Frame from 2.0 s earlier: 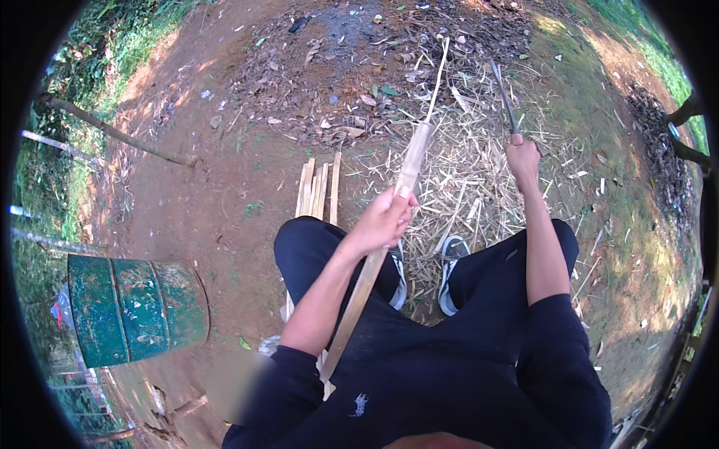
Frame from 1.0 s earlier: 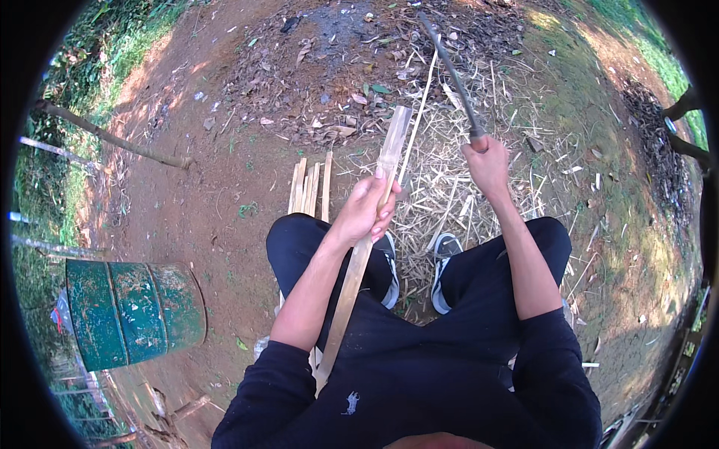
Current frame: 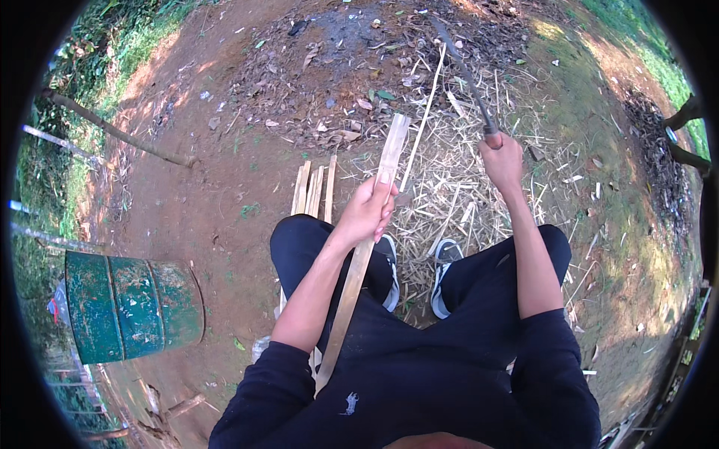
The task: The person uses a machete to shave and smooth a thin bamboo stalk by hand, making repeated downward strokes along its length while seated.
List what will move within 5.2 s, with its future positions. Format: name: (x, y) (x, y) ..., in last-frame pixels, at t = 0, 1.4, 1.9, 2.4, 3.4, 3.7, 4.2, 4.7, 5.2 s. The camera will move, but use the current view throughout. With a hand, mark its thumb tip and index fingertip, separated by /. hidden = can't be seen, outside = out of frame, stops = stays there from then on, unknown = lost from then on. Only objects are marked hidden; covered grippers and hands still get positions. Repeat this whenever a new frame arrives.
machete: (474, 90) (392, 159) (485, 109) (412, 125) (439, 118) (414, 130) (405, 148) (437, 170) (415, 171)
flat bamboo strip: (365, 247) (368, 250) (364, 249) (362, 259) (332, 299) (364, 276) (412, 212) (413, 204) (400, 203)
left hand: (386, 177)/(396, 195) (398, 190)/(402, 211) (393, 186)/(399, 206) (371, 171)/(410, 199) (310, 341)/(313, 355) (360, 288)/(354, 300) (439, 180)/(443, 180) (427, 206)/(427, 208) (418, 200)/(422, 190)
right hand: (484, 143)/(488, 150) (460, 166)/(464, 168) (484, 152)/(488, 159) (459, 166)/(466, 168) (458, 160)/(473, 170) (457, 169)/(465, 172) (465, 177)/(475, 179) (481, 172)/(485, 170) (478, 174)/(481, 170)

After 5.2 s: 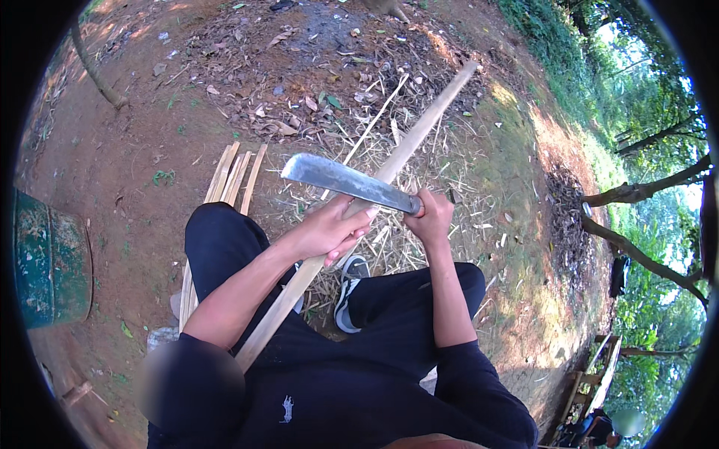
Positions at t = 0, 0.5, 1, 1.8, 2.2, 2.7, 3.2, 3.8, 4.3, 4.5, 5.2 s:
machete: (359, 185) (410, 172) (462, 156) (491, 167) (521, 225) (399, 161) (319, 204) (406, 179) (330, 210) (344, 204) (331, 203)
flat bamboo strip: (354, 213) (372, 220) (370, 233) (394, 263) (382, 249) (352, 225) (343, 225) (357, 223) (346, 221) (347, 219) (355, 225)
left hand: (376, 215)/(376, 206) (380, 235)/(379, 230) (379, 245)/(379, 237) (391, 287)/(387, 284) (383, 262)/(376, 257) (364, 230)/(357, 220) (357, 228)/(354, 221) (365, 227)/(358, 226) (354, 225)/(356, 220) (358, 219)/(360, 213) (364, 227)/(363, 218)
right hand: (419, 203)/(423, 201) (445, 200)/(451, 207) (466, 194)/(471, 202) (493, 205)/(493, 210) (496, 222)/(498, 228) (430, 201)/(435, 204) (381, 218)/(386, 216) (409, 206)/(415, 213) (383, 222)/(388, 217) (389, 218)/(395, 211) (394, 219)/(398, 216)

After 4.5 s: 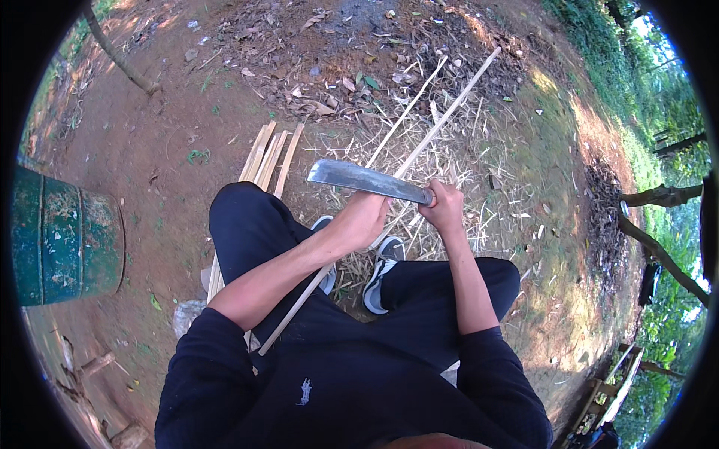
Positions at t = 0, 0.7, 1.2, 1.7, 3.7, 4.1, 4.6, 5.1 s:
machete: (377, 183) (364, 181) (520, 159) (451, 144) (380, 168) (405, 171) (464, 136) (466, 156)
flat bamboo strip: (379, 196) (387, 203) (400, 219) (403, 203) (387, 215) (375, 213) (366, 222) (373, 211)
left hand: (390, 197)/(393, 191) (395, 205)/(395, 197) (405, 223)/(398, 225) (408, 205)/(408, 217) (410, 209)/(406, 213) (397, 203)/(383, 206) (391, 213)/(382, 212) (392, 191)/(392, 213)
right hand: (423, 198)/(429, 191) (427, 200)/(432, 196) (508, 187)/(508, 194) (449, 187)/(455, 193) (434, 207)/(443, 206) (452, 192)/(457, 192) (478, 181)/(478, 188) (465, 189)/(467, 198)

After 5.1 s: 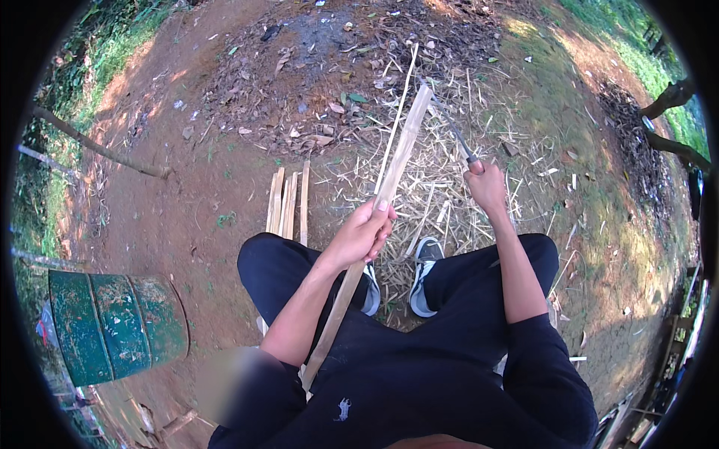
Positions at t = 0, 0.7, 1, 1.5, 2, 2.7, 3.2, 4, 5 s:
machete: (458, 136) (373, 181) (374, 186) (392, 157) (375, 188) (374, 184) (419, 136) (512, 153) (362, 188)
flat bamboo strip: (373, 227) (378, 228) (382, 225) (373, 230) (370, 234) (368, 240) (370, 246) (370, 238) (378, 236)
left hand: (384, 202)/(392, 222) (396, 209)/(394, 201) (402, 214)/(400, 208) (398, 217)/(390, 217) (393, 226)/(388, 220) (393, 223)/(391, 219) (401, 219)/(397, 215) (395, 225)/(391, 220) (394, 205)/(405, 207)
right hand: (469, 170)/(476, 178) (440, 190)/(443, 189) (441, 192)/(445, 191) (449, 181)/(451, 179) (440, 176)/(444, 185) (434, 181)/(439, 183) (465, 159)/(469, 165) (492, 165)/(493, 168) (431, 193)/(435, 189)

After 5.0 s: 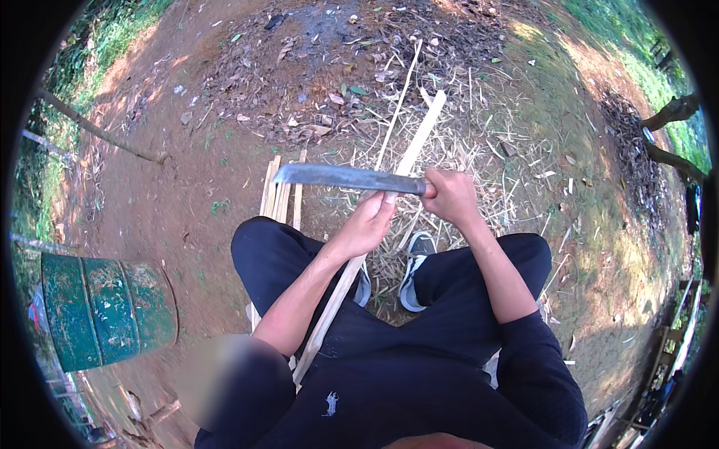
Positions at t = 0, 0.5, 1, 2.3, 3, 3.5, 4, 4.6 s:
machete: (359, 178) (364, 186) (419, 135) (463, 114) (488, 112) (351, 179) (356, 185) (403, 137)
flat bamboo strip: (373, 227) (370, 227) (371, 236) (367, 225) (394, 232) (376, 207) (375, 214) (370, 215)
left hand: (391, 196)/(402, 199) (390, 194)/(396, 198) (395, 200)/(404, 200) (382, 180)/(392, 182) (408, 223)/(412, 237) (392, 195)/(393, 208) (391, 196)/(397, 204) (383, 195)/(388, 196)
right hand: (428, 187)/(433, 183) (428, 174)/(433, 179) (460, 160)/(464, 167) (446, 151)/(450, 163) (467, 143)/(473, 157) (418, 194)/(423, 193) (419, 193)/(423, 187) (455, 169)/(460, 167)

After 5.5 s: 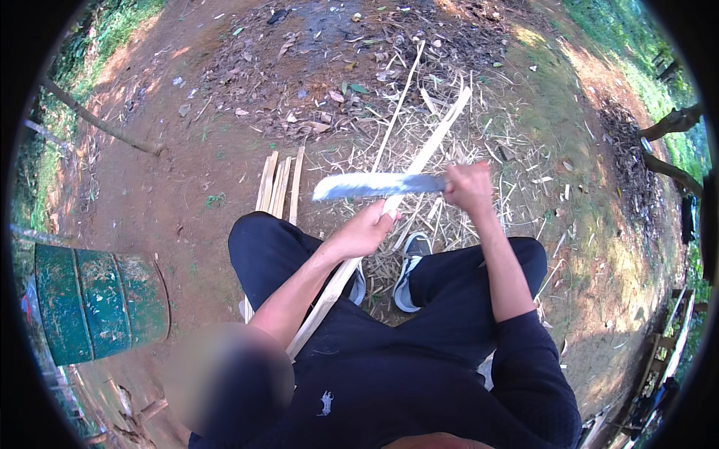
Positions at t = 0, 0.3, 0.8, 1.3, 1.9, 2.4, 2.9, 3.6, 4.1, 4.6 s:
machete: (388, 184) (524, 175) (448, 120) (505, 119) (363, 164) (383, 166) (397, 157) (474, 122) (452, 117) (368, 170)
flat bamboo strip: (382, 217) (377, 213) (381, 209) (410, 231) (385, 204) (381, 212) (385, 216) (397, 230) (415, 206) (396, 179)
left hand: (394, 215)/(397, 216) (388, 208)/(394, 211) (396, 189)/(400, 190) (417, 233)/(421, 245) (401, 208)/(409, 204) (395, 223)/(406, 201) (404, 229)/(415, 203) (400, 178)/(428, 193) (418, 211)/(421, 224) (397, 192)/(403, 207)
right hand: (451, 173)/(455, 178) (503, 175)/(505, 176) (432, 153)/(429, 162) (474, 145)/(479, 154) (422, 198)/(428, 198) (442, 186)/(446, 186) (453, 178)/(457, 180) (440, 161)/(442, 166) (447, 172)/(459, 189) (434, 193)/(439, 192)

